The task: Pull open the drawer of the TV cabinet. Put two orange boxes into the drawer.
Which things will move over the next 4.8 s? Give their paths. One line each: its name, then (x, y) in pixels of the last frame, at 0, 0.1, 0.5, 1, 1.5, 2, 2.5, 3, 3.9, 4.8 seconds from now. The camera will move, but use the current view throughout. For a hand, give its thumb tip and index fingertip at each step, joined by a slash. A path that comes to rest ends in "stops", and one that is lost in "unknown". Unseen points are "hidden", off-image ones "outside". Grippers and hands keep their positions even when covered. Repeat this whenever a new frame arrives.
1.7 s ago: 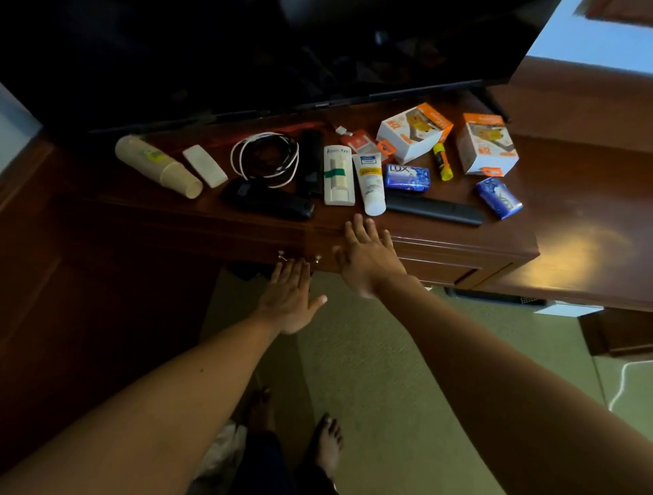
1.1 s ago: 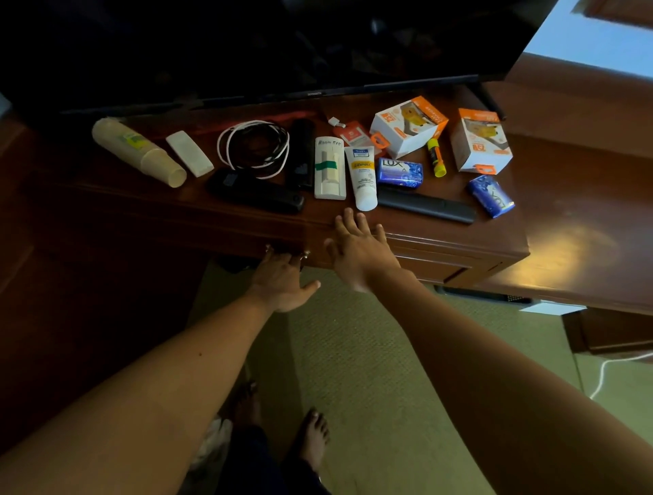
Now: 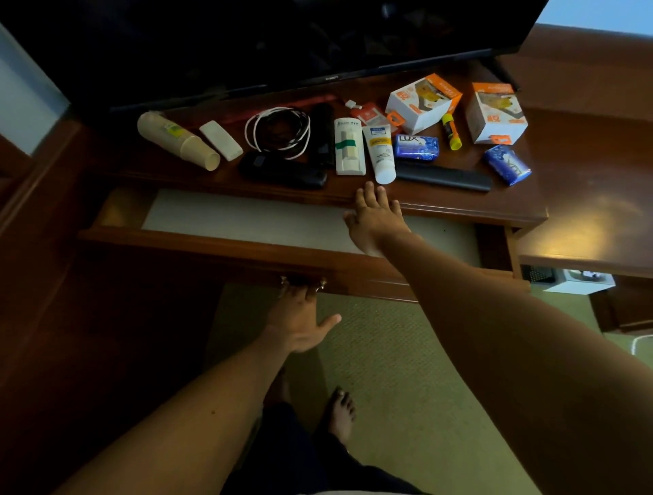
wide wooden drawer: (304, 245) (302, 249) (298, 262) (298, 266) (292, 270) (401, 281) stops
orange and white charger box: (496, 113) (496, 113) (496, 113) (496, 113) (496, 113) (496, 113) (496, 113) (496, 113) (483, 107) (487, 100)
left hand: (340, 314)/(314, 282) (340, 326)/(312, 292) (336, 359)/(310, 320) (336, 372)/(309, 336) (333, 384)/(308, 351) (363, 304)/(353, 293) (393, 199)/(396, 182) (459, 104)/(450, 88) (424, 102)/(441, 84) unknown
right hand: (349, 211)/(361, 187) (347, 212)/(361, 187) (346, 215)/(362, 189) (344, 217)/(361, 189) (342, 225)/(360, 198) (381, 251)/(380, 233) (434, 207)/(426, 197) (497, 101)/(514, 104) (498, 121)/(497, 86) (471, 82)/(497, 65)

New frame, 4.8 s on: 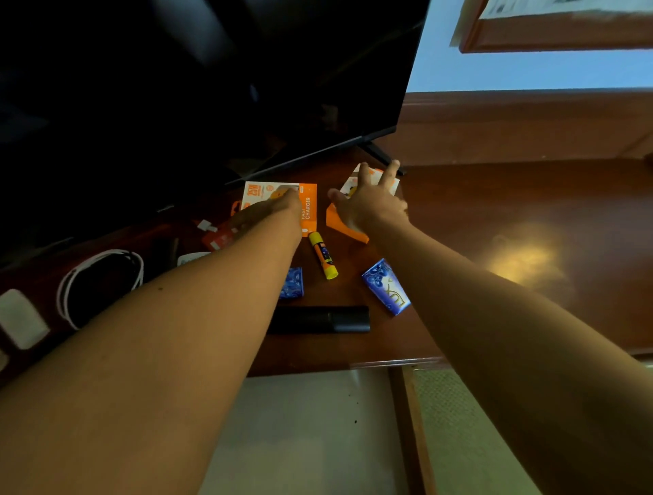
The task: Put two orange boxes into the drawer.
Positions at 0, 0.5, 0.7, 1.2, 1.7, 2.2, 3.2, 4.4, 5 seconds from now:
orange and white charger box: hidden hidden hidden (311, 200) (301, 228) (272, 372) (315, 438) (332, 461) (325, 476)
orange and white charger box: (361, 202) (370, 199) (377, 206) (381, 207) (382, 228) (358, 386) (370, 467) (371, 488) (380, 488)
right hand: (333, 192)/(364, 163) (342, 212)/(377, 175) (352, 212)/(392, 182) (358, 215)/(394, 187) (355, 250)/(389, 213) (315, 425)/(373, 361) outside/(385, 438) (363, 487)/(365, 426) (360, 431)/(354, 396)

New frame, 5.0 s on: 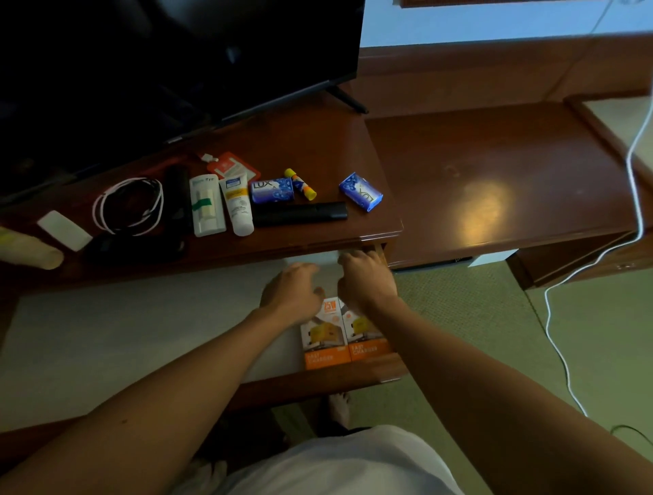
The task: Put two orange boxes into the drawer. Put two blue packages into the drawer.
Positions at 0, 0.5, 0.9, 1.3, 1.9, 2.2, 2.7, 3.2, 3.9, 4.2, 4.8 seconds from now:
blue Lux soap pack: (271, 191) (271, 191) (284, 188) (283, 179) (276, 268) (276, 335) (287, 351) stops
blue Lux soap pack: (361, 192) (361, 192) (347, 184) (347, 175) (325, 254) (316, 298) (310, 303) (285, 301) (284, 313) stops
left hand: (320, 286)/(316, 260) (290, 191)/(293, 171) (286, 195)/(288, 168) (288, 187)/(281, 155) (295, 274)/(272, 255) (295, 328)/(272, 318) (288, 344)/(285, 342) (272, 342)/(280, 333) (255, 349)/(255, 325) stops
right hand: (346, 281)/(340, 262) (347, 198)/(348, 179) (346, 194)/(348, 176) (343, 180)/(350, 167) (316, 252)/(328, 239) (304, 293)/(317, 282) (298, 296)/(312, 285) (276, 291)/(288, 278) (277, 313)/(286, 294) (282, 323)/(285, 297) (282, 316)/(292, 286)

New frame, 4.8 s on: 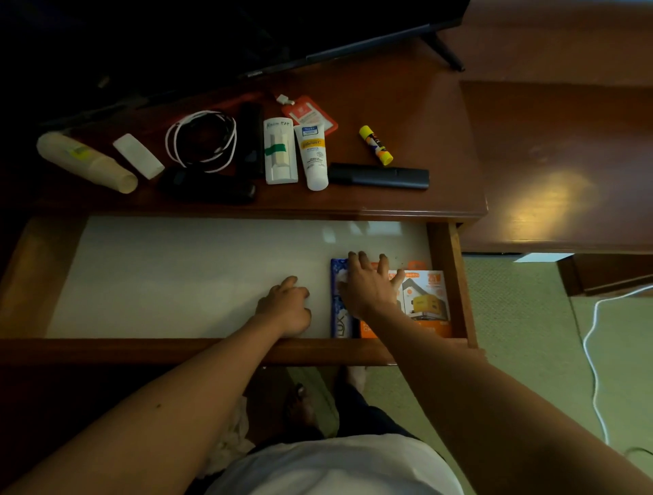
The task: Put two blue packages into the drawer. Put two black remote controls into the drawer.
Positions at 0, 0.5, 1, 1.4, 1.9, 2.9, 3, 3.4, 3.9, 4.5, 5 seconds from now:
long slim black remote: (379, 177) (379, 177) (379, 177) (379, 177) (371, 179) (332, 262) (327, 276) (321, 288) (318, 291) (317, 290) (307, 296)
white pack with green band: (280, 150) (280, 150) (280, 150) (279, 145) (280, 146) (290, 227) (294, 244) (286, 284) (295, 289) (296, 290) (293, 300)
left hand: (307, 309)/(308, 287) (303, 230)/(308, 217) (298, 157)/(278, 143) (297, 167)/(277, 141) (296, 178)/(269, 142) (305, 260)/(277, 225) (305, 278)/(279, 241) (296, 310)/(277, 281) (306, 313)/(286, 285) (301, 277)/(297, 246) (304, 290)/(299, 262)
right hand: (339, 280)/(351, 250) (346, 211)/(348, 203) (347, 194)/(348, 165) (352, 189)/(345, 163) (351, 178)/(356, 155) (325, 228)/(343, 226) (321, 243)/(339, 240) (314, 261)/(334, 250) (307, 269)/(319, 254) (312, 271)/(322, 250) (313, 272)/(321, 250)

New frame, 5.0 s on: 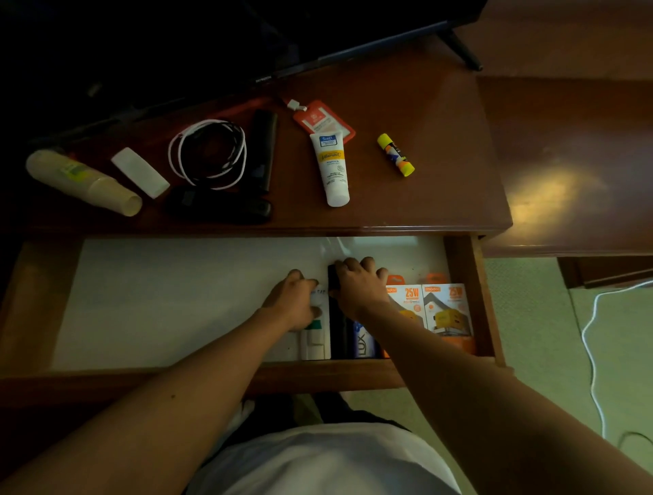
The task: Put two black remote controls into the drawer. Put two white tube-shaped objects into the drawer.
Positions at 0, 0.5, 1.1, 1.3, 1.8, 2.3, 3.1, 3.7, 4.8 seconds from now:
white pack with green band: (315, 322) (313, 328) (256, 357) stops
rounded black remote: (220, 206) (220, 206) (220, 206) (216, 208) (213, 205) (215, 206) (227, 287) (242, 314) (257, 318)
flat black remote: (261, 152) (261, 152) (261, 152) (263, 153) (265, 153) (280, 154) (272, 280) (285, 306) (288, 318)
left hand: (323, 308)/(316, 278) (316, 303)/(310, 278) (228, 215)/(229, 186) (229, 220)/(228, 183) (215, 217)/(225, 182) (220, 227)/(219, 192) (238, 295)/(220, 270) (257, 311)/(232, 294) (274, 315)/(250, 293)
right hand: (332, 289)/(338, 264) (335, 289)/(334, 264) (259, 186)/(266, 187) (248, 177)/(255, 157) (237, 177)/(265, 148) (252, 200)/(281, 168) (256, 329)/(278, 288) (268, 343)/(299, 304) (277, 306)/(279, 272)

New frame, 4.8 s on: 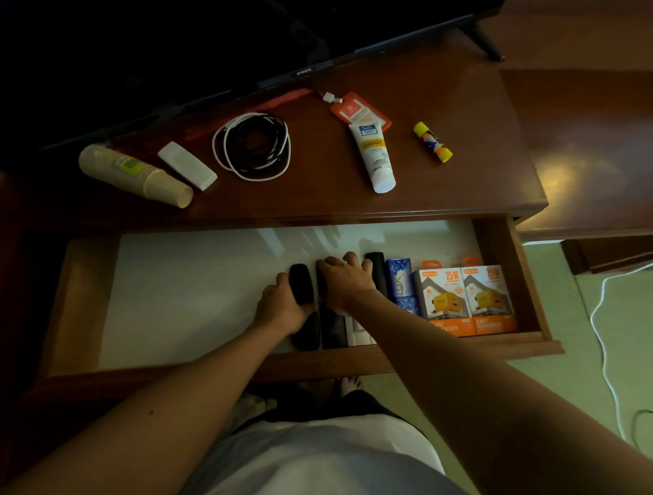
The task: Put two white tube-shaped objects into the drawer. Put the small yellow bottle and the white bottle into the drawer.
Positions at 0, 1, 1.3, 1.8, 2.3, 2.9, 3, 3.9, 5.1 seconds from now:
white cream tube: (373, 156) (373, 156) (373, 156) (373, 156) (373, 156) (373, 156) (373, 156) (373, 156) (325, 164)
left hand: (319, 303)/(292, 284) (325, 311)/(304, 300) (328, 314)/(302, 299) (313, 301)/(300, 298) (325, 320)/(302, 311) (323, 319)/(304, 310) (323, 319)/(303, 310) (251, 181)/(241, 179) (204, 169)/(184, 134)
right hand: (321, 295)/(319, 262) (327, 297)/(321, 258) (326, 296)/(326, 255) (336, 295)/(335, 267) (338, 301)/(332, 265) (340, 302)/(331, 266) (340, 303)/(331, 266) (330, 177)/(335, 166) (315, 175)/(332, 161)

